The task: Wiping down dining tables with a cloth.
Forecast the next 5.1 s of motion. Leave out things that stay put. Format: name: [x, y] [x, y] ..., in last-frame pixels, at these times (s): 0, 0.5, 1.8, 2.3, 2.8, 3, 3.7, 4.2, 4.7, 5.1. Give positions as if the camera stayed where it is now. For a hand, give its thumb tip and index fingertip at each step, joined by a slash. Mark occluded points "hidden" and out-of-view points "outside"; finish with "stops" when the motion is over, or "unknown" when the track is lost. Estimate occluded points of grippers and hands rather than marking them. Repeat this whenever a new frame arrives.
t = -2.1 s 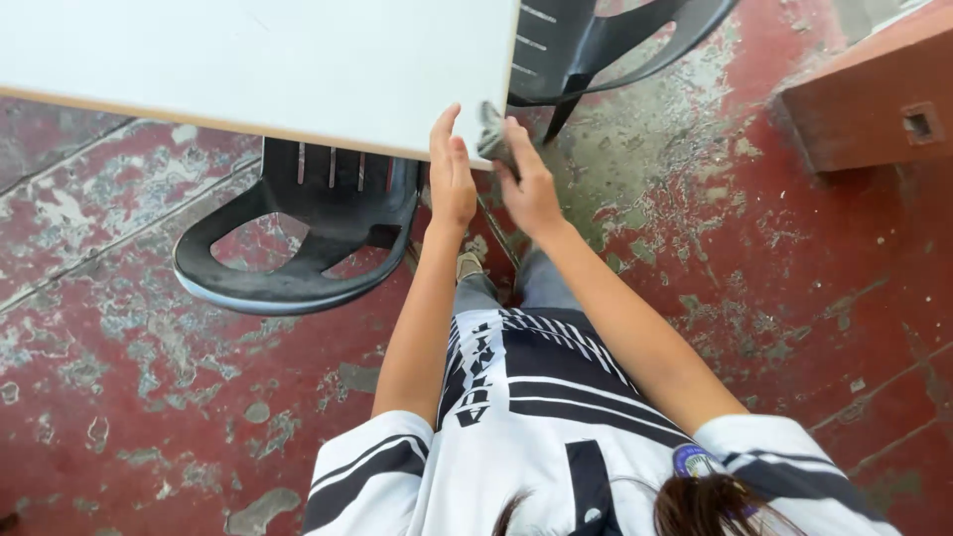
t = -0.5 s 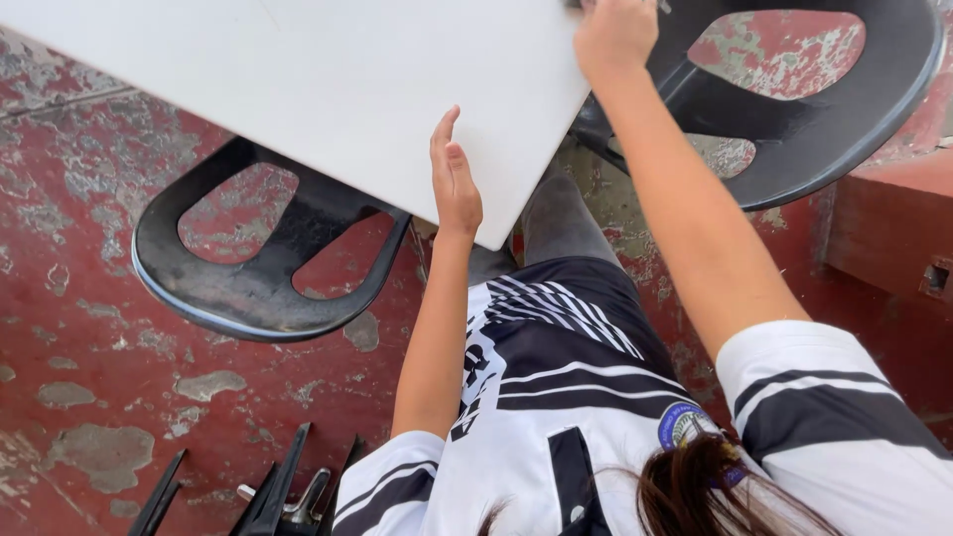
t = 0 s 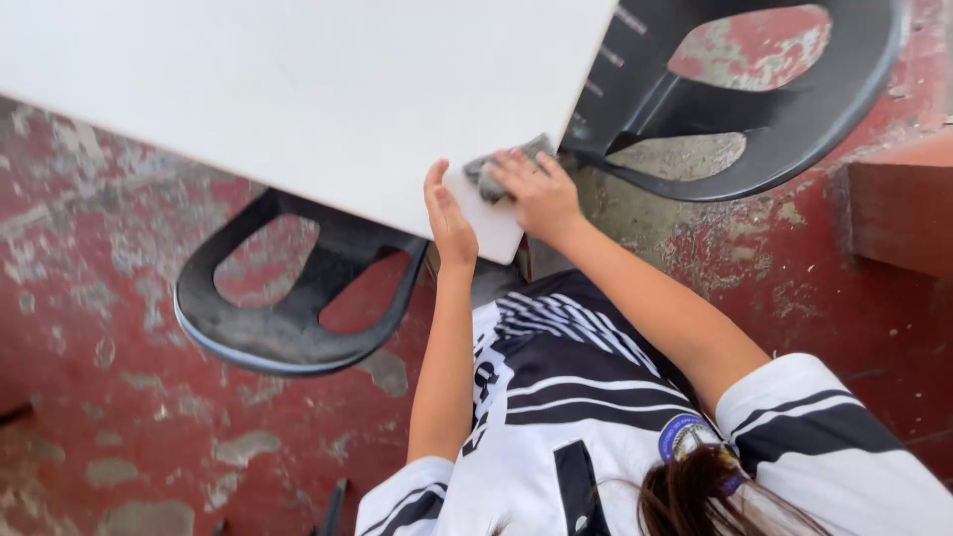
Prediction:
gray-green cleaning cloth: [503, 168] [510, 158] outside outside outside outside outside outside outside outside
left hand: [439, 184]/[442, 157] [483, 175]/[489, 154] outside outside outside outside outside outside outside outside
right hand: [510, 193]/[491, 164] [499, 174]/[501, 144] outside outside outside outside outside outside outside outside

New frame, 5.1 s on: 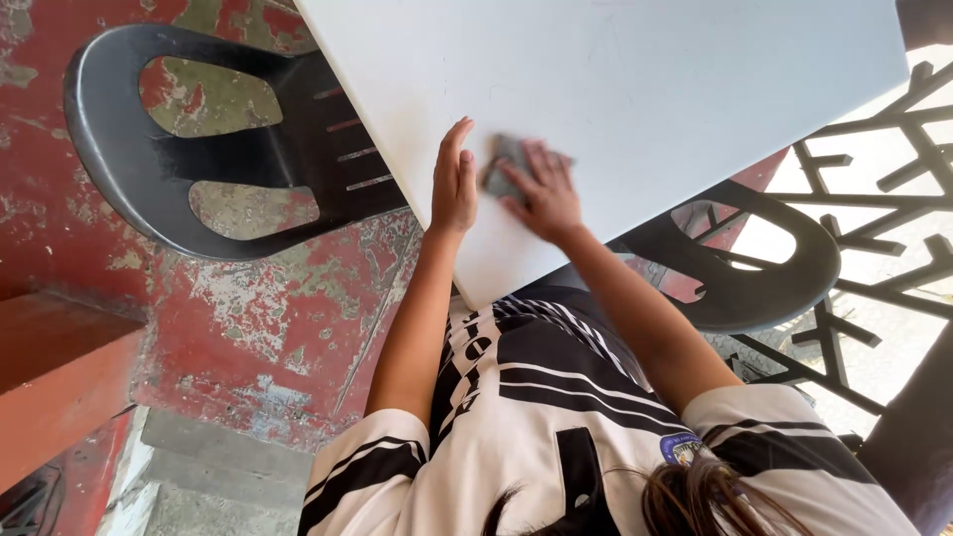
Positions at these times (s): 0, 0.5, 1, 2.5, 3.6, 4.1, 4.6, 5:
gray-green cleaning cloth: [521, 170] [469, 76] [626, 36] [861, 65] outside outside [473, 180] [375, 252]
left hand: [467, 149]/[468, 119] [441, 127]/[440, 102] [555, 67]/[544, 42] [789, 59]/[788, 43] [556, 51]/[540, 33] [491, 114]/[474, 97] [439, 185]/[425, 168] [354, 265]/[345, 245]
right hand: [504, 200]/[502, 161] [451, 113]/[446, 68] [595, 64]/[607, 20] [833, 68]/[865, 48] [540, 24]/outside [524, 1]/outside [477, 216]/[450, 200] [383, 250]/[371, 230]

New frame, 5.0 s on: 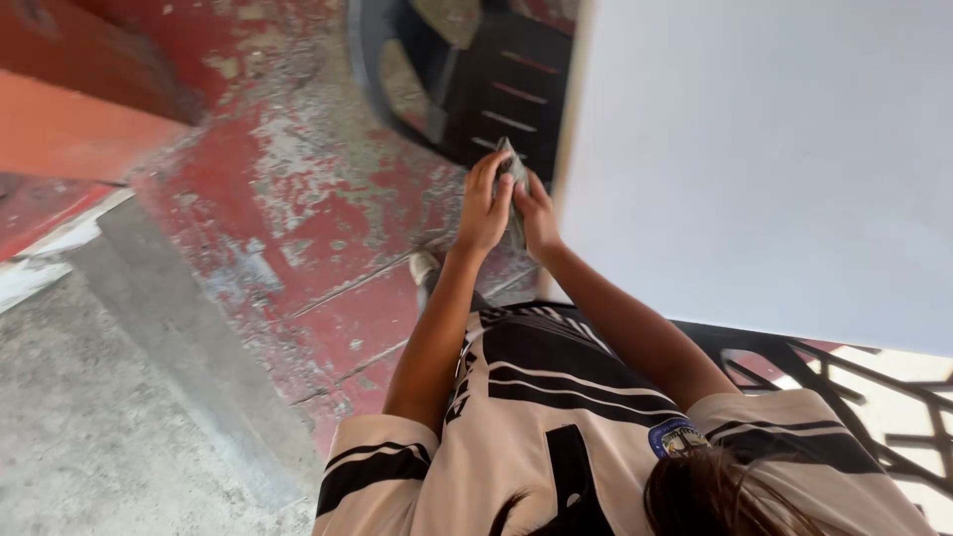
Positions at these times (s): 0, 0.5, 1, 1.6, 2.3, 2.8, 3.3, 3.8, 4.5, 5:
gray-green cleaning cloth: [514, 182] [303, 150] outside outside outside outside outside [733, 25] [746, 32] outside
left hand: [503, 175]/[502, 156] [268, 131]/[257, 114] outside outside outside outside outside outside outside outside
right hand: [514, 187]/[513, 165] [311, 116]/[294, 118] outside outside outside outside outside outside/[769, 32] [759, 10]/[784, 42] outside

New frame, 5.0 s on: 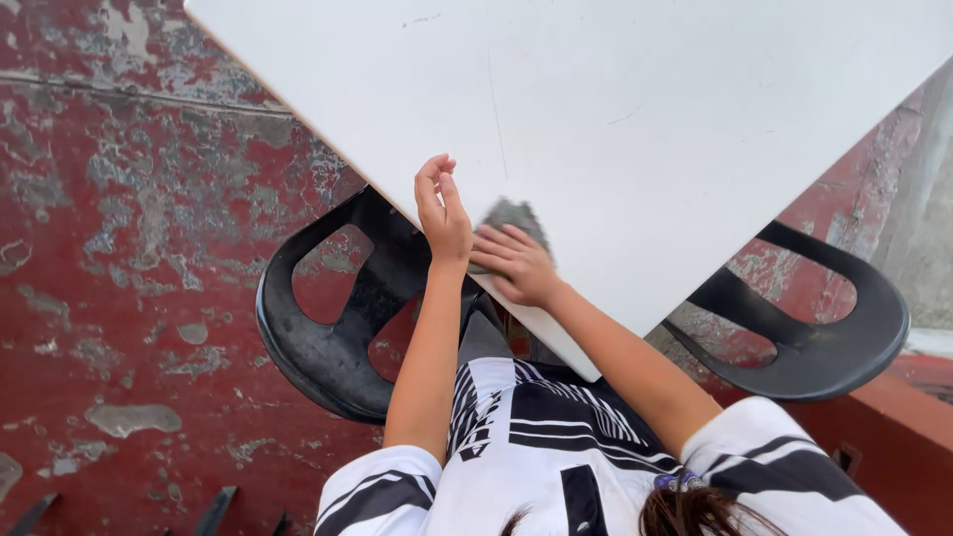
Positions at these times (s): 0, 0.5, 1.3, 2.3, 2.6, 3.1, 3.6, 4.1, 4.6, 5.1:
gray-green cleaning cloth: [509, 235] [504, 108] [625, 114] [715, 367] [816, 507] outside outside outside outside outside
left hand: [443, 176]/[445, 158] [415, 151]/[414, 128] [501, 123]/[499, 97] [757, 355]/[759, 347] [847, 492]/[846, 484] outside outside outside outside outside
right hand: [500, 272]/[472, 250] [461, 106]/[488, 60] [588, 113]/[613, 72] [746, 384]/[738, 364] [837, 533]/[836, 507] outside outside outside outside outside

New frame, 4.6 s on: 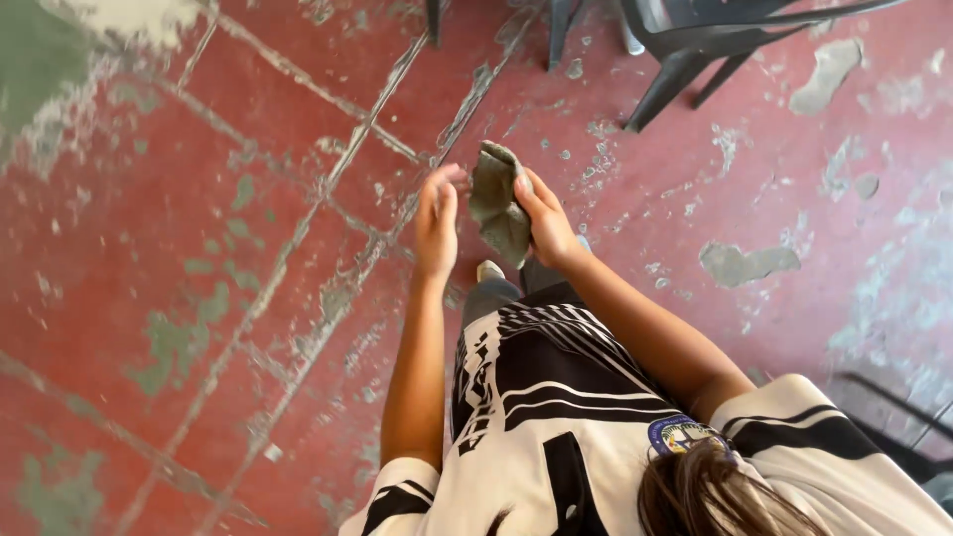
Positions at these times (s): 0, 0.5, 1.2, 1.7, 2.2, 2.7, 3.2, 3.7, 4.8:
gray-green cleaning cloth: [499, 203] [546, 19] outside outside outside outside outside outside outside
left hand: [450, 188]/[458, 171] outside outside outside outside outside outside outside outside
right hand: [521, 180]/[502, 167] outside outside outside outside outside outside outside outside

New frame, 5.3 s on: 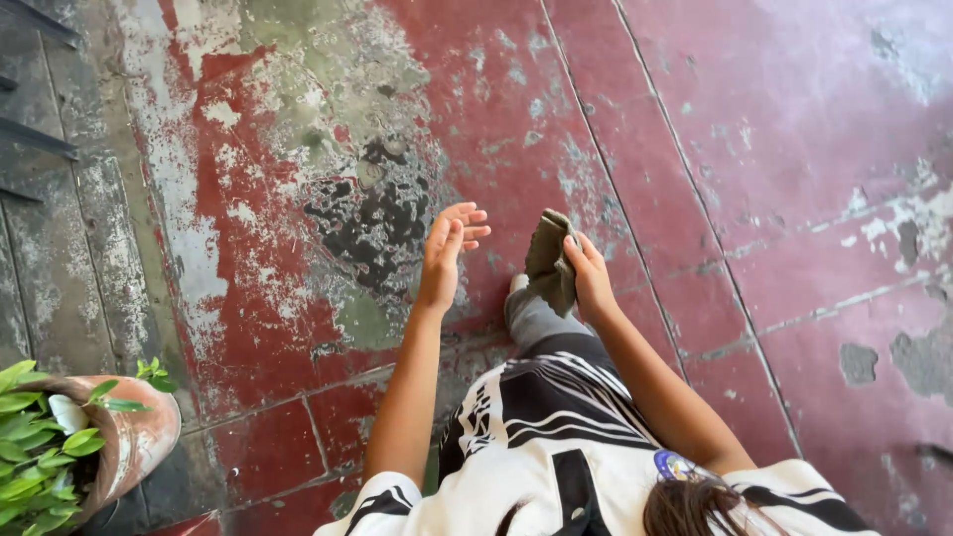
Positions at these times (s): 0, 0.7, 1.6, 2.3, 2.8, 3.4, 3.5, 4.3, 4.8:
gray-green cleaning cloth: [551, 261] outside outside outside outside outside outside outside outside
left hand: [454, 222]/[472, 207] outside outside outside outside outside outside outside outside
right hand: [569, 239]/[556, 231] outside outside outside outside outside outside outside outside

